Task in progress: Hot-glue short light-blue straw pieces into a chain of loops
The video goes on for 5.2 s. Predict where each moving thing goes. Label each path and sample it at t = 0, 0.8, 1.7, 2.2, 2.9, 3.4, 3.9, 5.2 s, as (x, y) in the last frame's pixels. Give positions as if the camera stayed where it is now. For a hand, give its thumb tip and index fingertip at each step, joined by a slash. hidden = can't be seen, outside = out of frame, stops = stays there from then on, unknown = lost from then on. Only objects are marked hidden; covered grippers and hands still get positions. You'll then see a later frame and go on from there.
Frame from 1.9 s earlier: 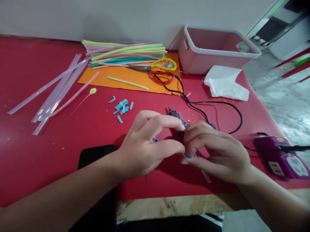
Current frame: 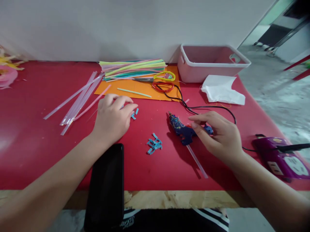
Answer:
short light-blue straw piece: hidden hidden hidden (151, 111) (177, 132) (174, 131) stops
left hand: (132, 111)/(137, 109) (132, 111)/(136, 111) (145, 115)/(146, 115) (150, 111)/(147, 114) (176, 137)/(173, 139) (172, 134)/(169, 140) (167, 137)/(164, 143) (171, 133)/(164, 144)
right hand: (194, 125)/(188, 121) (193, 125)/(188, 124) (194, 126)/(189, 124) (195, 125)/(190, 123) (182, 131)/(182, 134) (179, 130)/(176, 127) (175, 131)/(173, 130) (182, 132)/(177, 133)

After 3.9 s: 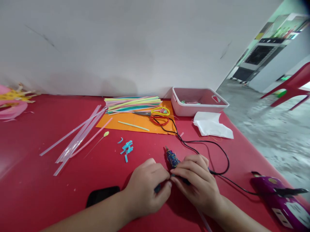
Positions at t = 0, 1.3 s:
right hand: (174, 174)/(173, 174) (181, 177)/(176, 178)

